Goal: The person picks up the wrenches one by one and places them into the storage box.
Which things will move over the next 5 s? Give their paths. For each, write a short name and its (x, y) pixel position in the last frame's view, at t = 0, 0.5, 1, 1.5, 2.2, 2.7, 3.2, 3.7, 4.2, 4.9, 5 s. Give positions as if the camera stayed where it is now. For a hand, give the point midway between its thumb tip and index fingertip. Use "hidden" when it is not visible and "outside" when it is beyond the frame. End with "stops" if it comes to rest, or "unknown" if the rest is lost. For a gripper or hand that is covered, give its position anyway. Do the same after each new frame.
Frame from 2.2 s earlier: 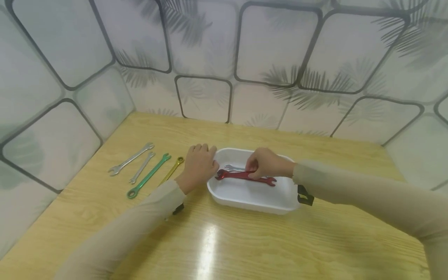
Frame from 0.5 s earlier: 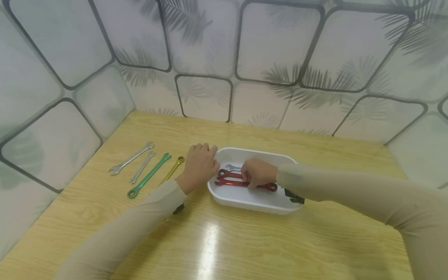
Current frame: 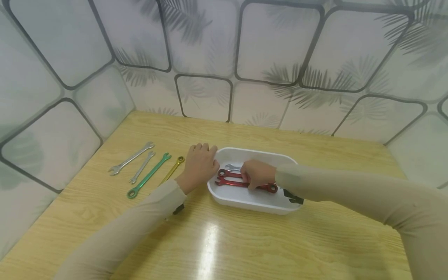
left hand: (214, 157) (214, 156) (215, 156) (215, 156) (216, 156) (216, 155) (204, 151) (178, 160) (171, 172) (172, 174) (171, 176)
right hand: (250, 185) (249, 185) (259, 161) (293, 148) (288, 156) stops

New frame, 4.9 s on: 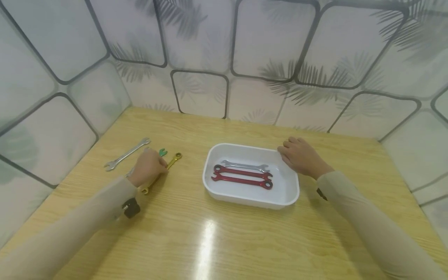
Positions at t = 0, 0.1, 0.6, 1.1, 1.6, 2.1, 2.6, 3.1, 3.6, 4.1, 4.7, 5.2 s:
gold combination wrench: (162, 173) (162, 173) (161, 173) (162, 173) (163, 172) (166, 162) (191, 151) (223, 156) (242, 162) (249, 170) (252, 175) (256, 182)
left hand: (167, 170) (166, 172) (169, 171) (169, 171) (170, 170) (172, 161) (196, 152) (226, 157) (245, 164) (252, 173) (256, 178) (260, 182)

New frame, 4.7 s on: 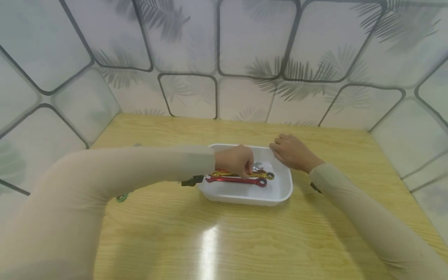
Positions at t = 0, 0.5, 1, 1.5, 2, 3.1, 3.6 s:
gold combination wrench: (243, 174) (248, 181) (250, 184) (250, 186) stops
left hand: (248, 177) (252, 181) (253, 184) (255, 186) (254, 186) (260, 177) (256, 161)

